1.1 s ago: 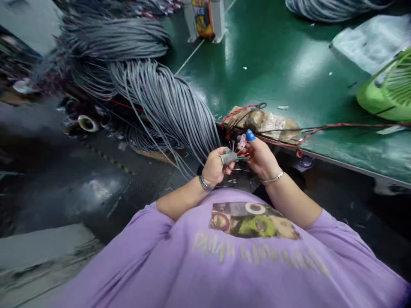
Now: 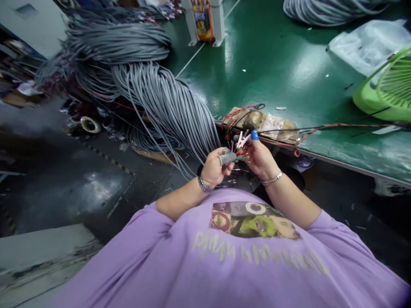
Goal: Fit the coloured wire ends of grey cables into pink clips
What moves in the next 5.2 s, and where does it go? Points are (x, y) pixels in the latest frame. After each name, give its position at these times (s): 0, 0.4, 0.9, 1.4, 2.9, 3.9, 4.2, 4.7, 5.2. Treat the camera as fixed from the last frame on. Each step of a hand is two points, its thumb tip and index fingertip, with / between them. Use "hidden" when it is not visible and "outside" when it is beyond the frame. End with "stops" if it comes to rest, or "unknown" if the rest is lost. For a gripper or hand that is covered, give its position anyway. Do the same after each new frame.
left hand: (237, 155)/(229, 158) (238, 156)/(231, 159) (236, 157)/(229, 162) (236, 152)/(228, 157) (237, 151)/(231, 157) (238, 159)/(232, 163) (239, 167)/(233, 171) (230, 158)/(227, 163) (227, 156)/(224, 158)
right hand: (251, 127)/(240, 141) (251, 124)/(240, 136) (248, 130)/(240, 139) (251, 130)/(241, 143) (249, 127)/(241, 138) (236, 163)/(236, 158) (233, 162)/(236, 163) (230, 155)/(234, 160) (230, 161)/(235, 161)

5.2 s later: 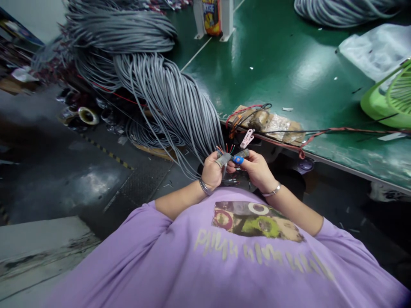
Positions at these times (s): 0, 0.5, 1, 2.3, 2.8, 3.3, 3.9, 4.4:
left hand: (231, 155)/(227, 157) (240, 153)/(235, 157) (243, 155)/(236, 159) (242, 156)/(236, 161) (241, 152)/(235, 156) stops
right hand: (234, 160)/(239, 161) (251, 136)/(246, 144) (259, 125)/(243, 136) (263, 126)/(244, 138) (256, 129)/(244, 138) (261, 128)/(245, 139) (255, 129)/(245, 140) (262, 128)/(244, 141)

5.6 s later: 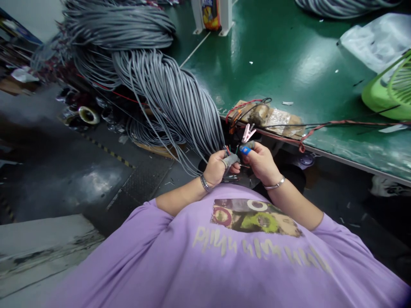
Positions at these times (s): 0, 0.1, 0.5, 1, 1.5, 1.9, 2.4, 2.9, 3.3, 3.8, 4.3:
handful of grey cables with coloured wire ends: (185, 160) (185, 160) (185, 159) (184, 158) (185, 157) (186, 157) (186, 156) (185, 156) (185, 160) (175, 176) (167, 180)
left hand: (240, 156)/(236, 160) (238, 154)/(234, 158) (237, 153)/(232, 157) (245, 149)/(239, 152) (244, 147)/(239, 153) (239, 147)/(235, 152) (240, 148)/(235, 150) (240, 152)/(235, 154) (242, 169)/(242, 162) (224, 180)/(217, 185) (183, 195)/(187, 200)
right hand: (240, 149)/(245, 153) (242, 147)/(248, 152) (236, 153)/(241, 155) (257, 127)/(247, 138) (259, 118)/(246, 132) (262, 120)/(243, 134) (259, 121)/(245, 134) (261, 121)/(244, 133) (264, 138)/(255, 147) unknown

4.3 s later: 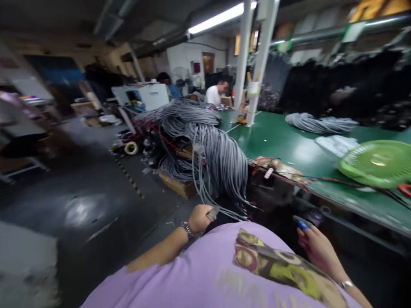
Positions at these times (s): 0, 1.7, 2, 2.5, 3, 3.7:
left hand: (213, 211)/(213, 219) (196, 165)/(195, 169) (179, 163)/(180, 168) (141, 130)/(142, 136) (152, 122)/(152, 127) (175, 109)/(182, 115)
right hand: (299, 223)/(304, 232) (289, 152)/(285, 158) (252, 132)/(254, 134) (216, 126)/(216, 128) (188, 98)/(189, 98) (186, 109)/(189, 115)

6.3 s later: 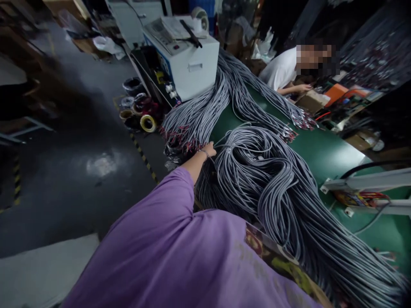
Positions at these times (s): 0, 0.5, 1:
left hand: (214, 155)/(214, 145) (244, 150)/(245, 152) (252, 169)/(254, 165)

